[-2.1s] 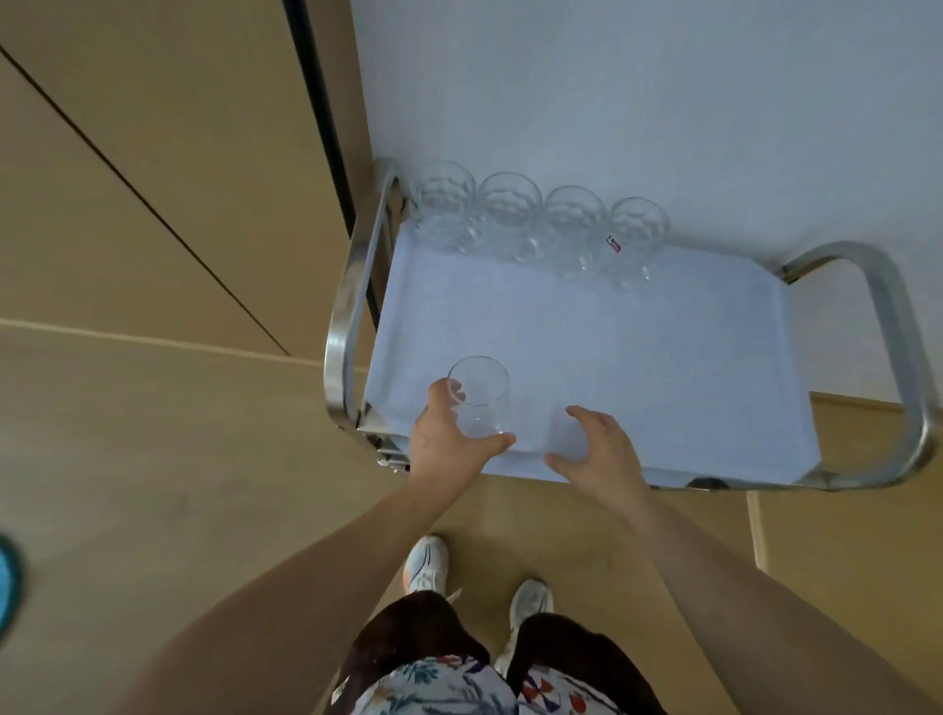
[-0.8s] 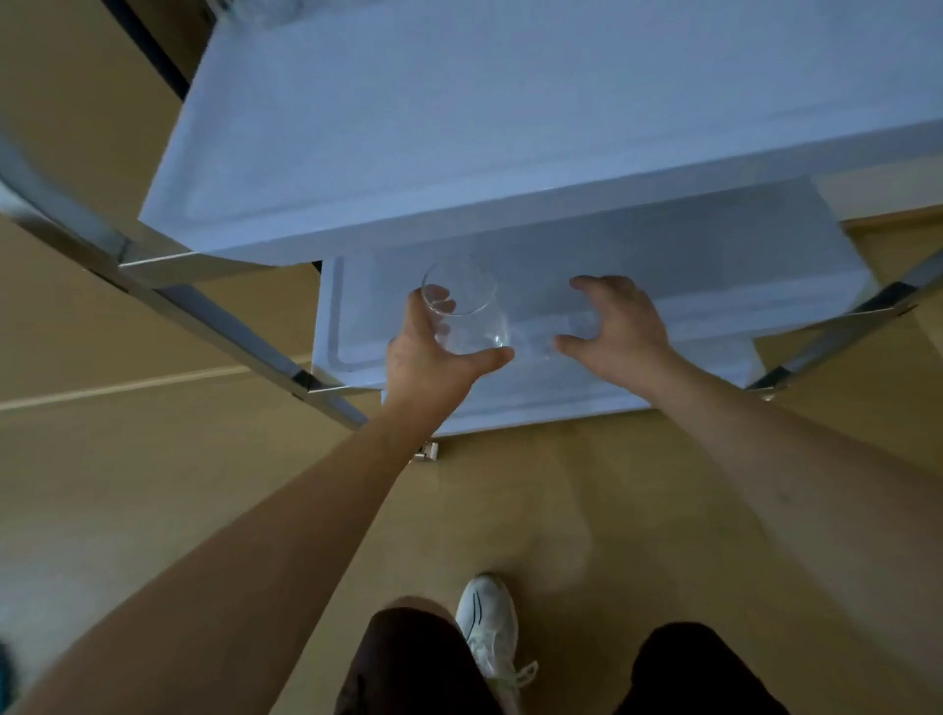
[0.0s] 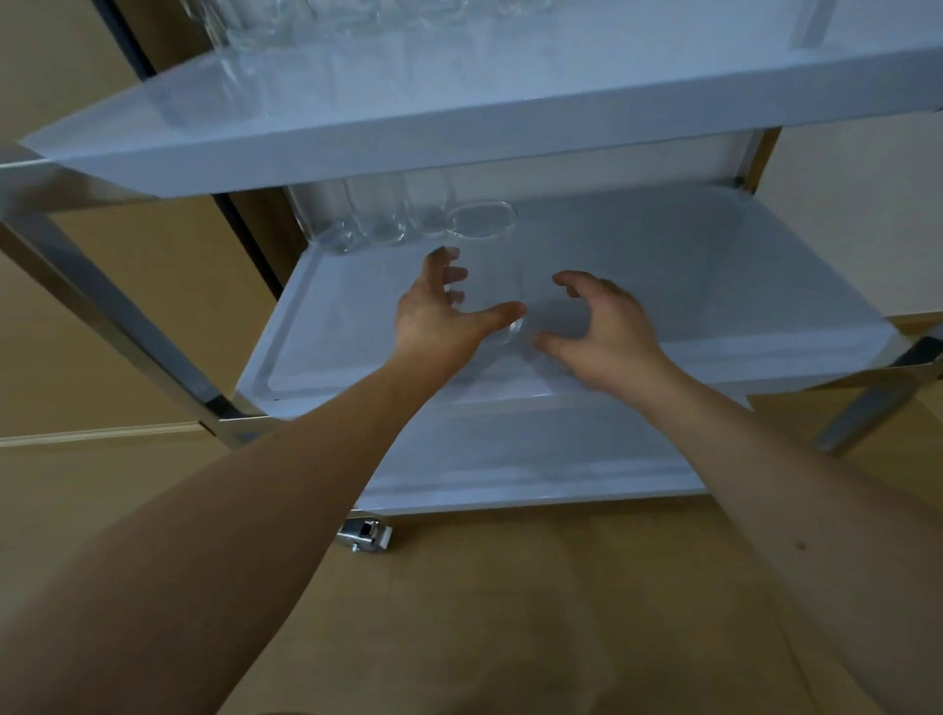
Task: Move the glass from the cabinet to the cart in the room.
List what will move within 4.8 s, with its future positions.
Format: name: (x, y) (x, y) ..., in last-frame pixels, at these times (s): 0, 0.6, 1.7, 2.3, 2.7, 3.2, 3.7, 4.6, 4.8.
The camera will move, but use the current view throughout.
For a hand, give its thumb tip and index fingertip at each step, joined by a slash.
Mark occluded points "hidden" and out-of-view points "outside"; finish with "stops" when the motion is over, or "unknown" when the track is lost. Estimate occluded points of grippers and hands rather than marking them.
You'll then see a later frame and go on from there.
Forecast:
tall clear glass tumbler: (488, 270) (482, 258) (477, 173) (474, 192) hidden hidden hidden hidden hidden
left hand: (520, 305)/(458, 252) (446, 311)/(429, 291) (442, 314)/(430, 301) (442, 312)/(424, 300) (463, 358)/(435, 340) unknown
right hand: (529, 338)/(555, 279) (460, 325)/(504, 266) (458, 214)/(504, 184) (480, 263)/(515, 223) (521, 365)/(553, 334) unknown

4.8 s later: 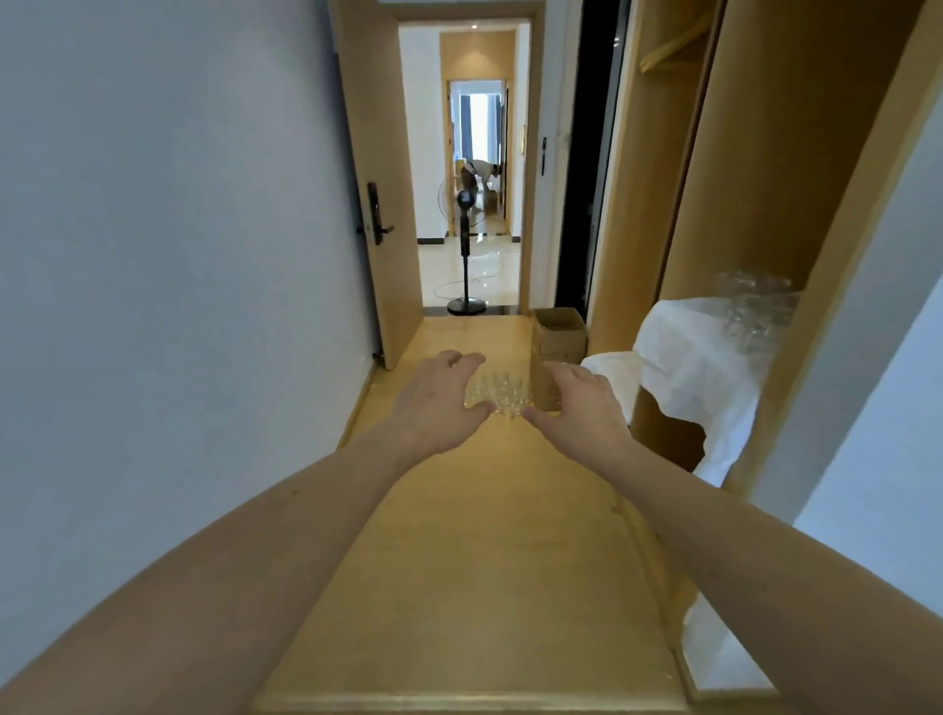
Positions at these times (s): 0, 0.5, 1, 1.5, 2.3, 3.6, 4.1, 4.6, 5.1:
clear glass mug with handle: hidden hidden hidden hidden hidden (836, 285) (872, 322) (857, 328) (868, 242)
clear glass mug with handle: hidden hidden hidden hidden hidden (855, 306) (872, 348) (872, 349) (890, 248)
left hand: (493, 400)/(480, 352) (588, 347)/(582, 316) (606, 321)/(606, 299) (599, 285)/(605, 269) (682, 262)/(691, 249) (829, 274)/(849, 270) (869, 321)/(898, 322) (859, 329)/(889, 333) (871, 250)/(901, 231)
right hand: (520, 404)/(546, 362) (615, 348)/(633, 324) (625, 327)/(646, 311) (615, 294)/(641, 282) (694, 264)/(719, 258) (846, 294)/(891, 299) (847, 337)/(891, 338) (849, 332)/(889, 340) (885, 234)/(915, 242)

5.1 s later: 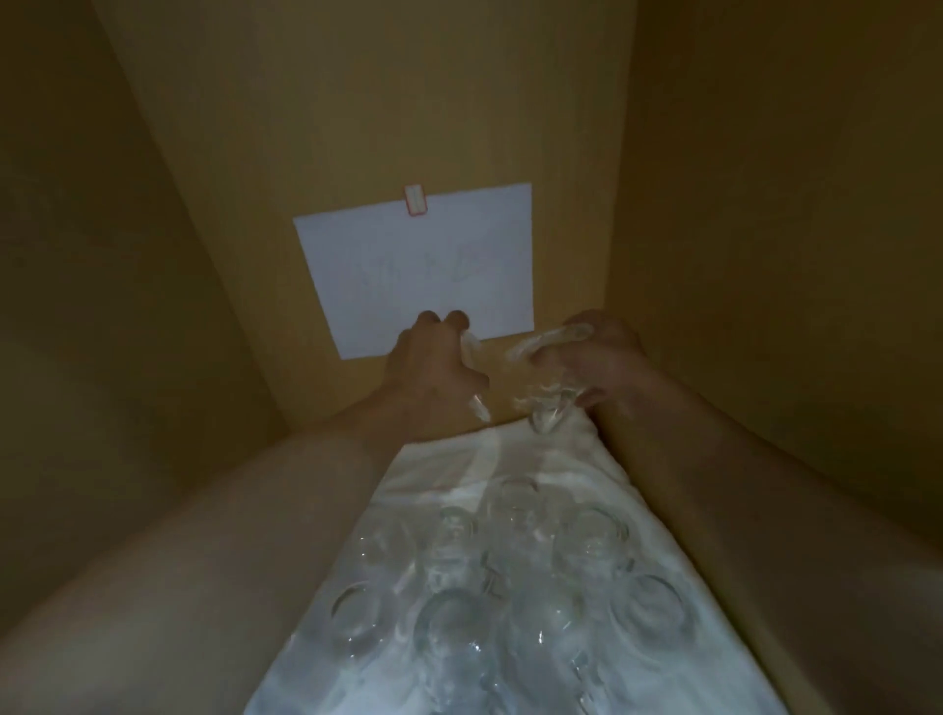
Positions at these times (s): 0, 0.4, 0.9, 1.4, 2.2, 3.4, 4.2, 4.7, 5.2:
clear glass mug with handle: (466, 376) (376, 358) (381, 619) outside hidden hidden hidden hidden hidden
clear glass mug with handle: (554, 376) (559, 313) (792, 682) hidden hidden hidden hidden hidden hidden
left hand: (483, 385)/(466, 333) (389, 314)/(336, 306) (358, 603)/(396, 520) unknown
right hand: (524, 360)/(549, 347) (604, 263)/(574, 280) outside/(785, 575) unknown

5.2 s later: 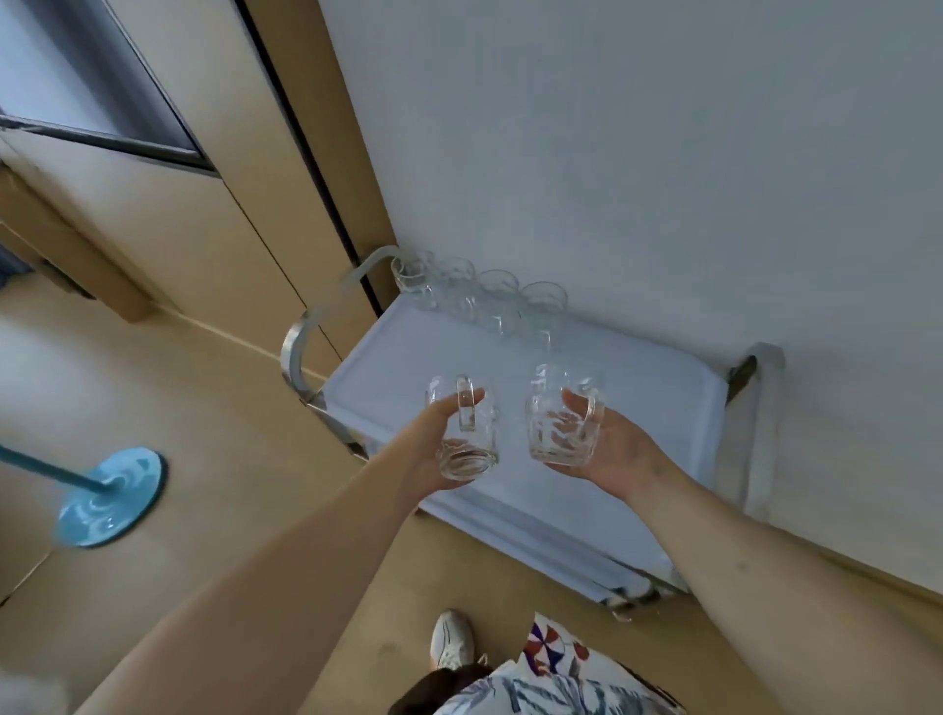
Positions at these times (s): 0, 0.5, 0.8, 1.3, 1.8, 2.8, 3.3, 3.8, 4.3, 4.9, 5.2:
clear glass mug with handle: (464, 426) (473, 406) (493, 388) (528, 377) (533, 380) (536, 394) (549, 414) (642, 384) (650, 347) stops
clear glass mug with handle: (564, 417) (545, 432) (581, 412) (606, 364) (598, 336) stops
left hand: (494, 401)/(496, 415) (492, 380)/(496, 402) (511, 379)/(505, 384) (553, 380)/(519, 360) (555, 395)/(522, 360) (551, 417)/(518, 369) (529, 455)/(526, 384) (577, 364)/(573, 323) (602, 340)/(615, 290) (608, 337)/(605, 292) (604, 329)/(608, 283)
right hand: (568, 404)/(550, 407) (527, 410)/(535, 419) (561, 407)/(567, 403) (584, 359)/(619, 347) (576, 356)/(612, 322) (613, 381)/(633, 379) (514, 417)/(576, 373) (606, 389)/(672, 360) (625, 353)/(682, 320) (617, 349)/(672, 311) (617, 352)/(682, 312)

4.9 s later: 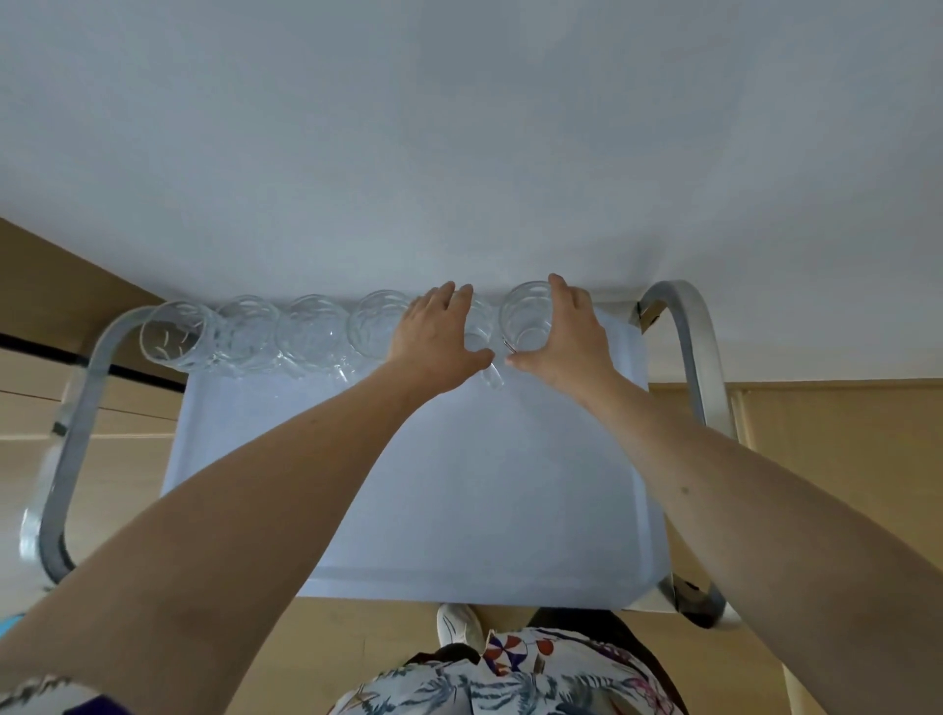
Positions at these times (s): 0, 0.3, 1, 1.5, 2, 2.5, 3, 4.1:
left hand: (490, 348)/(462, 279) (481, 350)/(461, 276) (466, 430)/(456, 302) outside unknown
right hand: (506, 357)/(555, 274) (509, 369)/(569, 278) (594, 462)/(704, 360) outside unknown

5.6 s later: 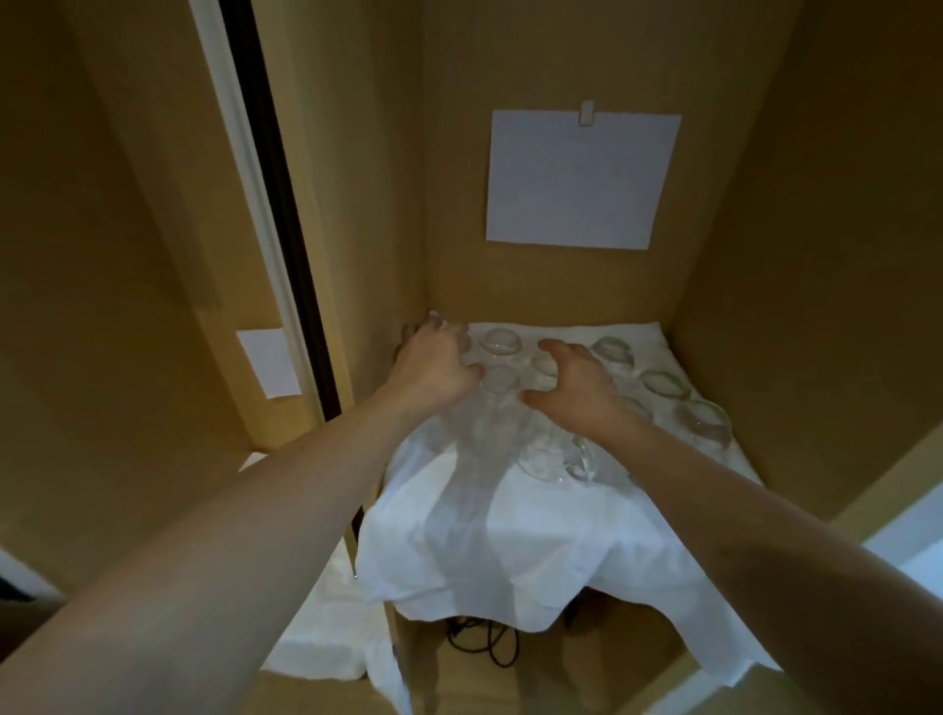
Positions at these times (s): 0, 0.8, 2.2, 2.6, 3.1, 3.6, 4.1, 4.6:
tall clear glass tumbler: (451, 345) (450, 361) (518, 194) (602, 243) (806, 308) outside hidden hidden
tall clear glass tumbler: (501, 351) (503, 359) (629, 180) (807, 249) outside outside hidden hidden
left hand: (484, 365)/(466, 340) (468, 374)/(470, 352) (537, 200)/(502, 158) (607, 227)/(557, 241) (874, 357)/(797, 313) outside unknown
right hand: (518, 394)/(541, 343) (492, 371)/(483, 345) (601, 204)/(666, 159) (747, 273)/(894, 233) outside unknown

